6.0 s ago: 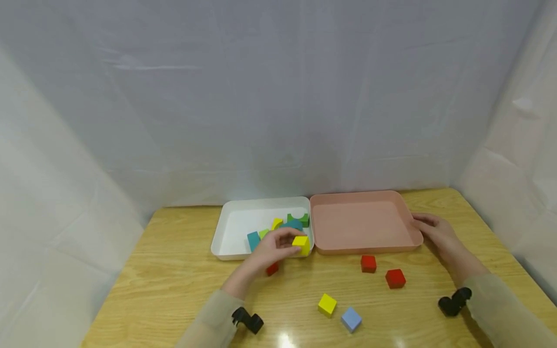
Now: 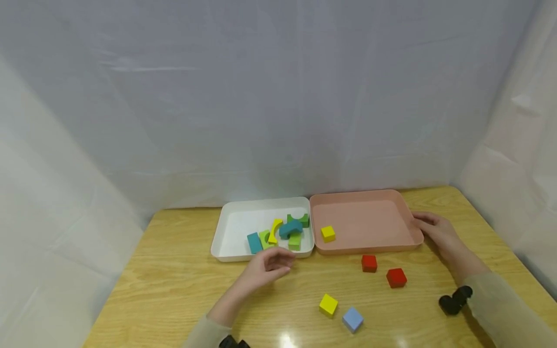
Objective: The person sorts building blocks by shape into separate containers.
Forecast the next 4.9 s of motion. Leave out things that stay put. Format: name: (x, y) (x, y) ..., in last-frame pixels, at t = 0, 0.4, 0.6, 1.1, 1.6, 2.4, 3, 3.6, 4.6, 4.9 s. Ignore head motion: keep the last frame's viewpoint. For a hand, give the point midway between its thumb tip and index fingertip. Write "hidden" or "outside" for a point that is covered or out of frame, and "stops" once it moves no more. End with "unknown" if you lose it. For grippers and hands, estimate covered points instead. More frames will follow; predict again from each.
left hand: (285, 258) (276, 261) (271, 260) (259, 260) (253, 260) (257, 263) (261, 264) stops

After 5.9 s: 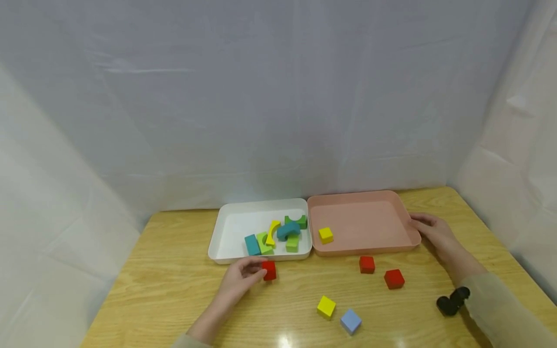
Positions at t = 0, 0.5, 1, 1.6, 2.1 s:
red cube block: (268, 271) (276, 267) (283, 265) (292, 257) (299, 245)
left hand: (261, 261) (267, 258) (274, 255) (281, 248) (289, 238)

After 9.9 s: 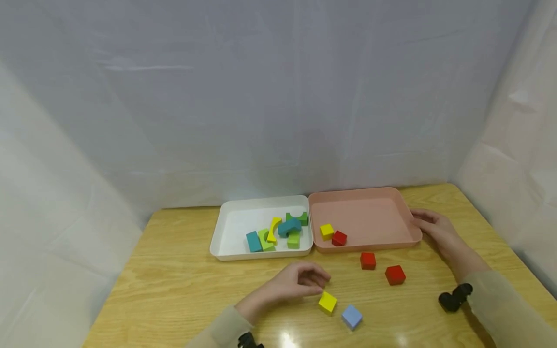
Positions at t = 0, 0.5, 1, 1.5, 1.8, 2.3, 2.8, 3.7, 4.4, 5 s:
yellow cube block: (327, 303) (327, 303) (327, 303) (328, 303) (328, 303) (328, 301) (328, 297) (327, 295) (327, 292) (327, 289)
left hand: (318, 279) (318, 285) (319, 291) (318, 293) (317, 294) (317, 293) (317, 287) (316, 284) (316, 282) (316, 279)

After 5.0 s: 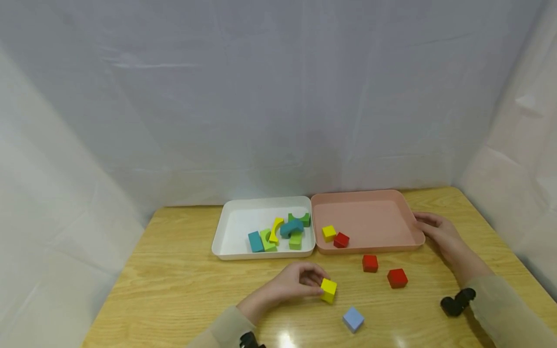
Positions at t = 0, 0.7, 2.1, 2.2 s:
yellow cube block: (329, 291) (330, 284) (335, 262) (335, 260)
left hand: (317, 280) (319, 273) (323, 252) (323, 251)

